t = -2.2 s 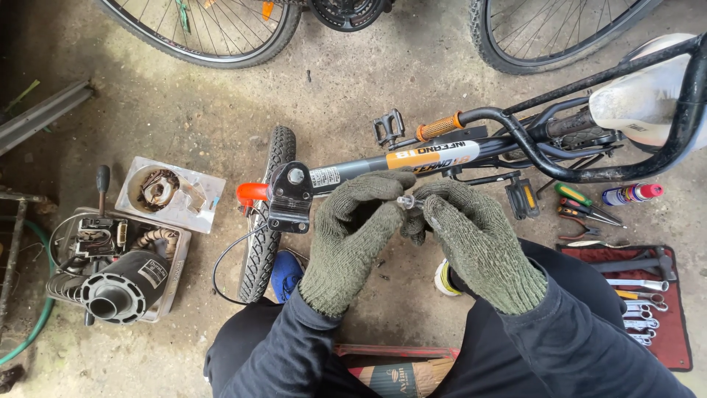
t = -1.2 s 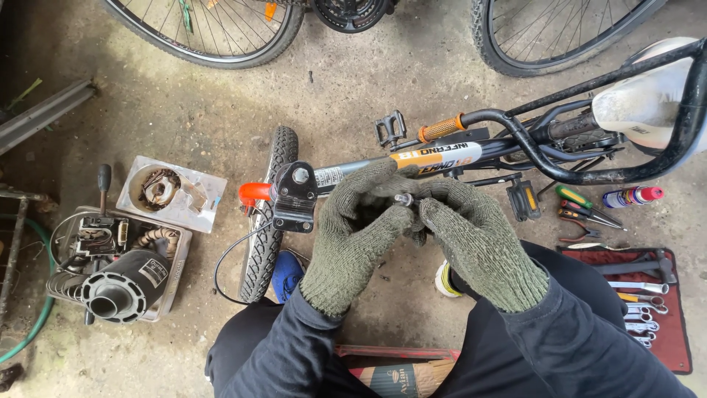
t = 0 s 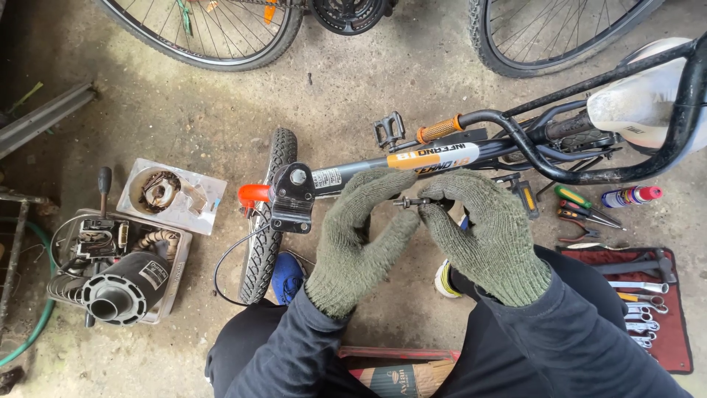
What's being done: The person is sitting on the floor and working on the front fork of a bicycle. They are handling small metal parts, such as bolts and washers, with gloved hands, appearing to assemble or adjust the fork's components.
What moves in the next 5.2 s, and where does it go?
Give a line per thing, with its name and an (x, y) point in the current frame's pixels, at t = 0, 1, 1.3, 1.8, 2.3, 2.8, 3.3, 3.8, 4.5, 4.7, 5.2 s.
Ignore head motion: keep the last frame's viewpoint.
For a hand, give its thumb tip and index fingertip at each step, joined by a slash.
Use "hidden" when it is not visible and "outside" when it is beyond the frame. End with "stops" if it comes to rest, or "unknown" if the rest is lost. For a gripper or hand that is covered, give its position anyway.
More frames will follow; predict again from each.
left hand: (413, 221)/(410, 180) (419, 224)/(399, 175) (414, 217)/(404, 197) (404, 214)/(405, 204) (408, 213)/(403, 203) (406, 217)/(402, 185) (401, 209)/(407, 196) (406, 214)/(400, 204) (415, 222)/(401, 184) (414, 216)/(403, 198) (412, 215)/(405, 200)

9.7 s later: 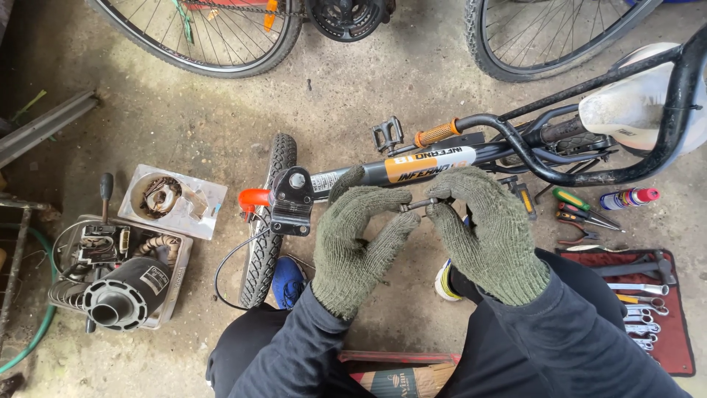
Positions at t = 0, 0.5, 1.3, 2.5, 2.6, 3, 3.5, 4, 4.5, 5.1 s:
small metal nut: (404, 208) (403, 207) (401, 205) (406, 194) (408, 194) (406, 195) (405, 200) (403, 196) stops
left hand: (415, 224)/(405, 204) (413, 222)/(412, 194) (412, 219)/(411, 197) (411, 210)/(405, 164) (413, 208)/(409, 169) (406, 202)/(410, 186) (403, 204)/(402, 190) (401, 200)/(401, 187) (393, 189)/(401, 186) (411, 204)/(411, 185)
right hand: (433, 210)/(436, 188) (439, 196)/(421, 192) (427, 200)/(423, 186) (432, 205)/(445, 186) (433, 202)/(442, 183) (432, 207)/(444, 198) (432, 197)/(439, 178) (429, 208)/(428, 185) (430, 215)/(436, 194) (442, 210)/(447, 186)

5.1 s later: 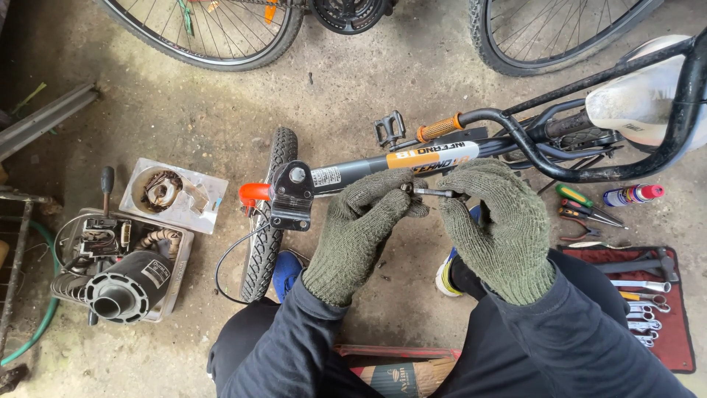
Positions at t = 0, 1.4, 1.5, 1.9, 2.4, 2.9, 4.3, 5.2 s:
small metal bolt: (434, 192) (425, 192) (425, 193) (426, 190) (423, 189) (423, 190) (419, 184) (418, 182)
left hand: (414, 198)/(415, 179) (416, 202)/(414, 179) (414, 201)/(413, 179) (415, 199)/(413, 177) (404, 196)/(403, 174) (406, 195)/(404, 173) (401, 191)/(401, 170) (401, 190)/(400, 168)
right hand: (446, 205)/(452, 180) (441, 204)/(442, 184) (442, 200)/(442, 186) (433, 201)/(446, 180) (435, 201)/(435, 179) (434, 200)/(436, 174) (432, 199)/(440, 176) (432, 197)/(436, 183)

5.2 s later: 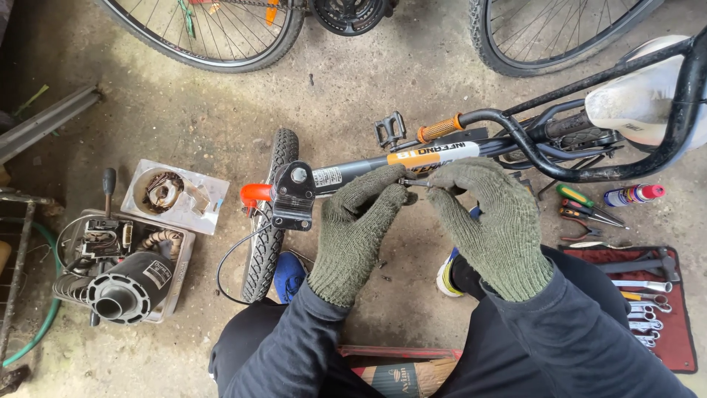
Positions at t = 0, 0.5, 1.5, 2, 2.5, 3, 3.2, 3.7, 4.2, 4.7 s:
left hand: (401, 190)/(400, 168) (407, 196)/(406, 174) (413, 197)/(407, 174) (400, 195)/(385, 157) (400, 194)/(384, 154) (400, 196)/(383, 157) (398, 194)/(384, 157) (401, 195)/(386, 158) stops
right hand: (432, 197)/(436, 183) (433, 197)/(435, 181) (435, 199)/(429, 185) (422, 205)/(434, 177) (419, 203)/(432, 182) (422, 204)/(428, 183) (419, 213)/(430, 171) (418, 202)/(432, 181) (415, 205)/(428, 184) (424, 204)/(426, 185)

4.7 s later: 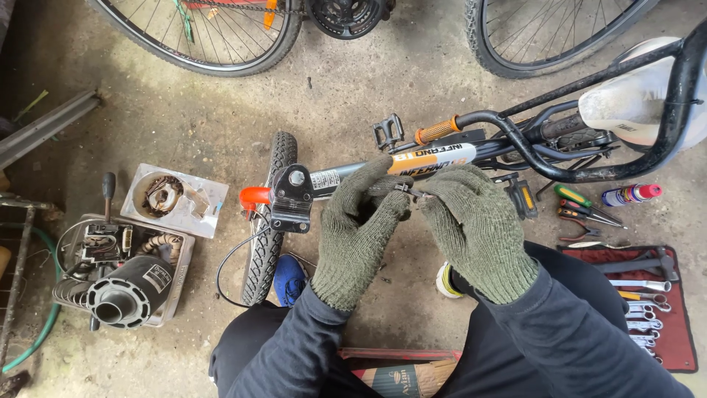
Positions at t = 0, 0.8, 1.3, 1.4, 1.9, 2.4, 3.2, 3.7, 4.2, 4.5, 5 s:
left hand: (402, 197)/(389, 161) (400, 196)/(387, 161) (399, 196)/(388, 162) (400, 197)/(387, 162) (398, 194)/(386, 164) (398, 196)/(388, 160) (400, 195)/(390, 162) (401, 195)/(389, 162) (402, 195)/(394, 167) (405, 196)/(403, 174) (404, 194)/(406, 183)
right hand: (422, 204)/(424, 186) (416, 206)/(423, 183) (421, 204)/(421, 183) (415, 210)/(422, 174) (403, 226)/(436, 178) (417, 209)/(426, 187) (416, 210)/(430, 180) (416, 209)/(427, 184) (415, 208)/(425, 182) (428, 200)/(433, 179) (418, 215)/(423, 182)

